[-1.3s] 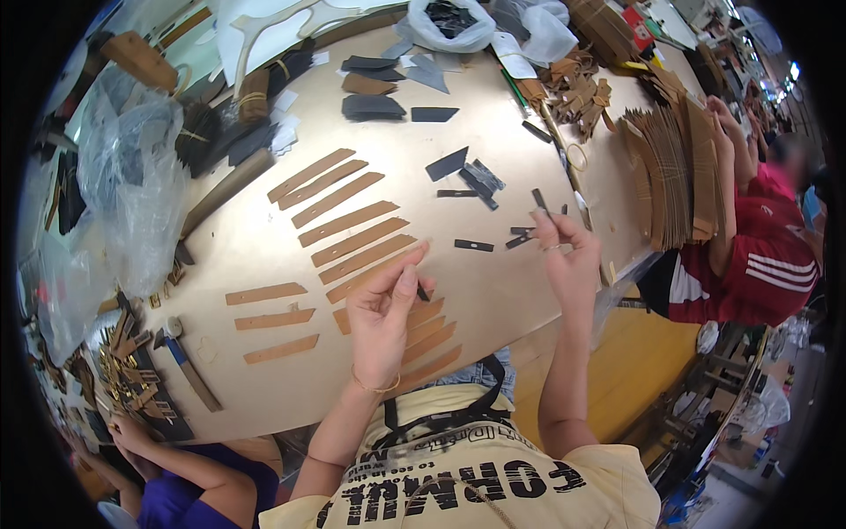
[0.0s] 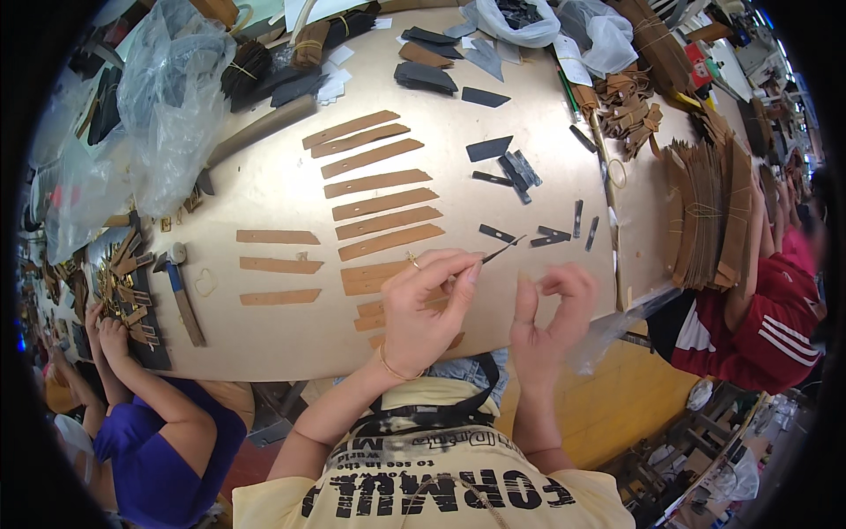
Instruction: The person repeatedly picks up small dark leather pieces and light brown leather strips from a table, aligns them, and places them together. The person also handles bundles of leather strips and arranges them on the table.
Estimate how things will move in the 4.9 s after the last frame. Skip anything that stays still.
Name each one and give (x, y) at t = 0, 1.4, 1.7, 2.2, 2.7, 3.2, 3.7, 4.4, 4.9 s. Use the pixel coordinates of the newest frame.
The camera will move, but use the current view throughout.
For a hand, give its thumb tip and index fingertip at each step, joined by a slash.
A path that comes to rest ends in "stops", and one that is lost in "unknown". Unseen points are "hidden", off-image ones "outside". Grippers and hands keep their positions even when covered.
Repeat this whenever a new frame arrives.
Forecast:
small black leather strip: (502, 249) (459, 223) (511, 264) (518, 250) (418, 197) hidden hidden hidden hidden
small black leather strip: (492, 179) (492, 179) (492, 179) (492, 179) (492, 179) (492, 179) (488, 185) (492, 249) (482, 264)
left hand: (471, 271)/(478, 257) (435, 233)/(437, 223) (486, 273)/(492, 261) (492, 274)/(501, 258) (408, 204)/(414, 197) (484, 263)/(489, 240) (414, 246)/(417, 222) (471, 264)/(479, 251) (443, 273)/(441, 266)
right hand: (525, 274)/(541, 263) (560, 279)/(565, 277) (512, 297)/(519, 287) (506, 283)/(508, 269) (557, 279)/(555, 272) (565, 260)/(572, 265) (499, 197)/(507, 192) (494, 268)/(505, 252) (635, 282)/(632, 275)

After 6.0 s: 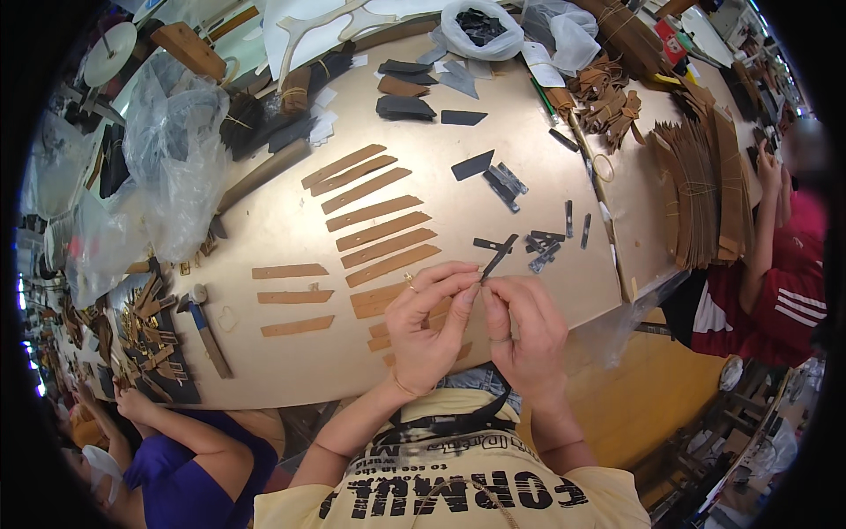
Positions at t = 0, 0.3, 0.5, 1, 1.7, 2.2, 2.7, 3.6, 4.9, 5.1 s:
small black leather strip: (498, 257) (497, 256) (495, 252) (493, 251) (493, 251) (466, 233) (503, 254) (533, 280) (523, 287) (521, 290)
left hand: (471, 290)/(475, 275) (469, 286)/(476, 271) (469, 285)/(476, 269) (469, 278)/(475, 264) (470, 276)/(478, 263) (437, 240)/(440, 230) (477, 246)/(479, 242) (518, 295)/(528, 275) (507, 301)/(518, 284) (504, 303)/(517, 290)
right hand: (486, 297)/(487, 282) (487, 293)/(489, 279) (487, 289)/(489, 278) (485, 283)/(487, 272) (486, 281)/(489, 275) (515, 286)/(514, 283) (565, 290)/(562, 291) (537, 290)/(535, 285) (521, 297)/(525, 292) (520, 301)/(524, 295)

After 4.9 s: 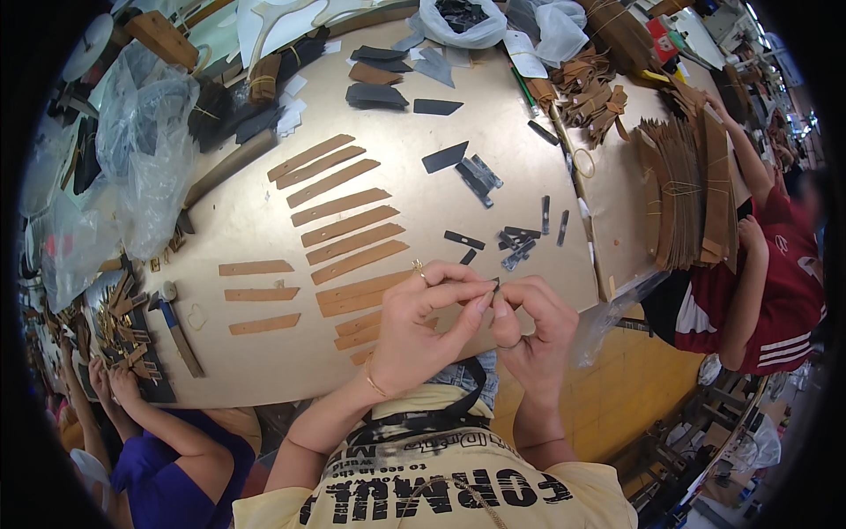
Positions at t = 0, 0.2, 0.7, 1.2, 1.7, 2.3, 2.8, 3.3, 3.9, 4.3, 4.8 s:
small black leather strip: (494, 287) (493, 290) (426, 227) (466, 245) stops
small black leather strip: (475, 185) (475, 185) (475, 185) (475, 185) (475, 185) (475, 185) (475, 185) (468, 181) (486, 178) (491, 197) (526, 191)
left hand: (478, 302)/(490, 285) (475, 304)/(488, 291) (400, 237)/(405, 223) (423, 256)/(424, 246) (412, 260)/(414, 248) (438, 254)/(444, 239) (470, 246)/(470, 240) (383, 234)/(382, 221) (439, 199)/(439, 171) (458, 203)/(459, 193) (483, 227)/(503, 200)
right hand: (493, 299)/(496, 293) (491, 302)/(495, 296) (557, 298)/(554, 297) (562, 257)/(570, 256) (470, 238)/(476, 223) (487, 233)/(486, 232) (500, 238)/(501, 234) (472, 194)/(481, 187) (494, 191)/(495, 188) (507, 203)/(510, 196) (513, 230)/(516, 218)

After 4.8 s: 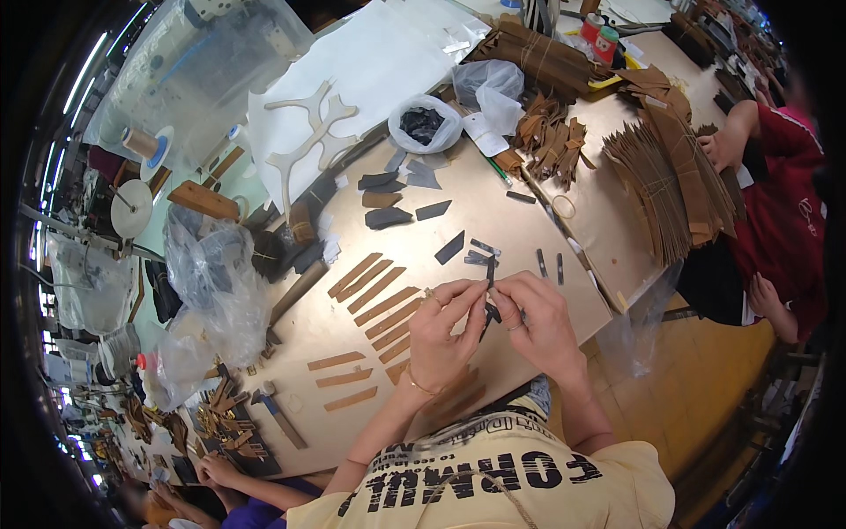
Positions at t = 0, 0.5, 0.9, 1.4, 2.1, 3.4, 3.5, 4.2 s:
small black leather strip: (490, 272) (493, 291) (459, 270) (507, 286) (480, 288) (484, 290) stops
left hand: (477, 300)/(483, 280) (482, 302)/(484, 291) (432, 270)/(431, 263) (492, 308)/(494, 288) (462, 293)/(465, 282) (475, 300)/(474, 285) (476, 302)/(475, 287) (487, 309)/(488, 290)
right hand: (498, 296)/(498, 287) (498, 305)/(501, 302) (518, 307)/(518, 305) (529, 307)/(530, 303) (526, 309)/(529, 306) (498, 293)/(504, 285) (497, 294)/(504, 286) (501, 304)/(501, 295)

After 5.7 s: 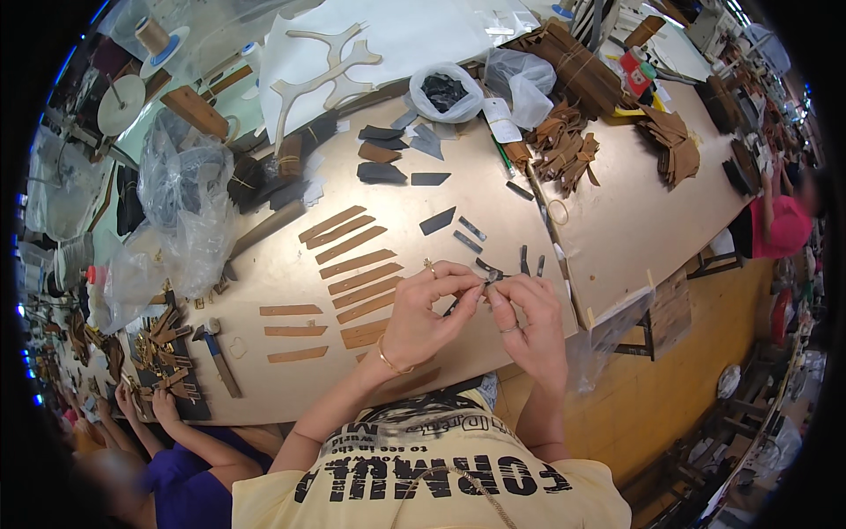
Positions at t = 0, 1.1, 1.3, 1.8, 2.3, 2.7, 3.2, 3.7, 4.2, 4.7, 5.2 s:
small black leather strip: (488, 280) (490, 281) (490, 286) (474, 277) (470, 270) (488, 284) stops
left hand: (474, 291)/(478, 280) (476, 298)/(481, 287) (472, 290)/(475, 280) (460, 273)/(463, 270) (461, 279)/(464, 267) (475, 299)/(484, 280) (476, 298)/(485, 282) (478, 304)/(488, 286) (475, 299)/(484, 283) stops
right hand: (492, 296)/(493, 290) (493, 298)/(494, 299) (501, 298)/(502, 299) (508, 284)/(522, 279) (511, 273)/(521, 269) (492, 296)/(492, 288) stops

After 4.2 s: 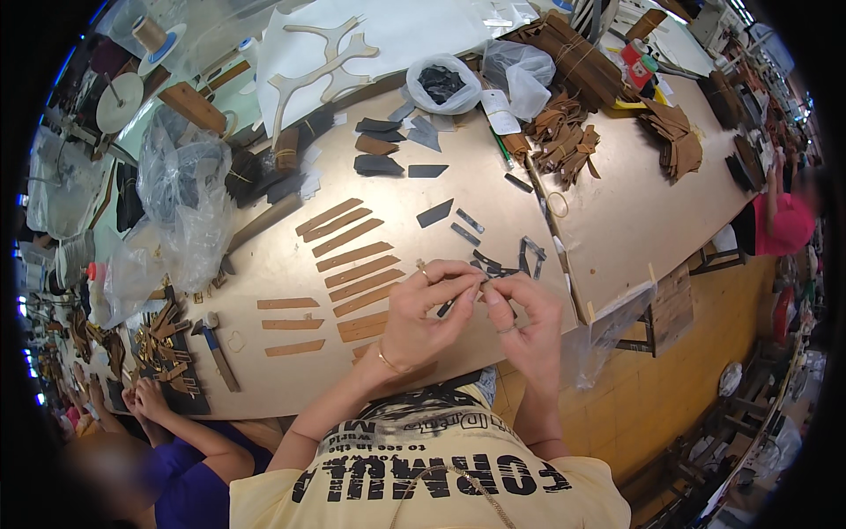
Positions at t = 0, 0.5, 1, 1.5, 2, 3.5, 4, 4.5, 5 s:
small black leather strip: (482, 283) (486, 280) (484, 278) (479, 279) (482, 281) (416, 242) (427, 265) (436, 286) (436, 286)
left hand: (471, 292)/(481, 276) (473, 294)/(481, 277) (472, 290)/(478, 274) (469, 288)/(475, 275) (469, 287)/(479, 276) (408, 256)/(412, 247) (453, 302)/(465, 288) (399, 294)/(407, 281) (409, 288)/(417, 275)
right hand: (489, 293)/(487, 288) (490, 292)/(488, 287) (488, 291)/(489, 283) (484, 293)/(484, 287) (487, 296)/(486, 287) (528, 304)/(530, 298) (582, 251)/(588, 250) (521, 267)/(534, 261) (475, 244)/(480, 242)

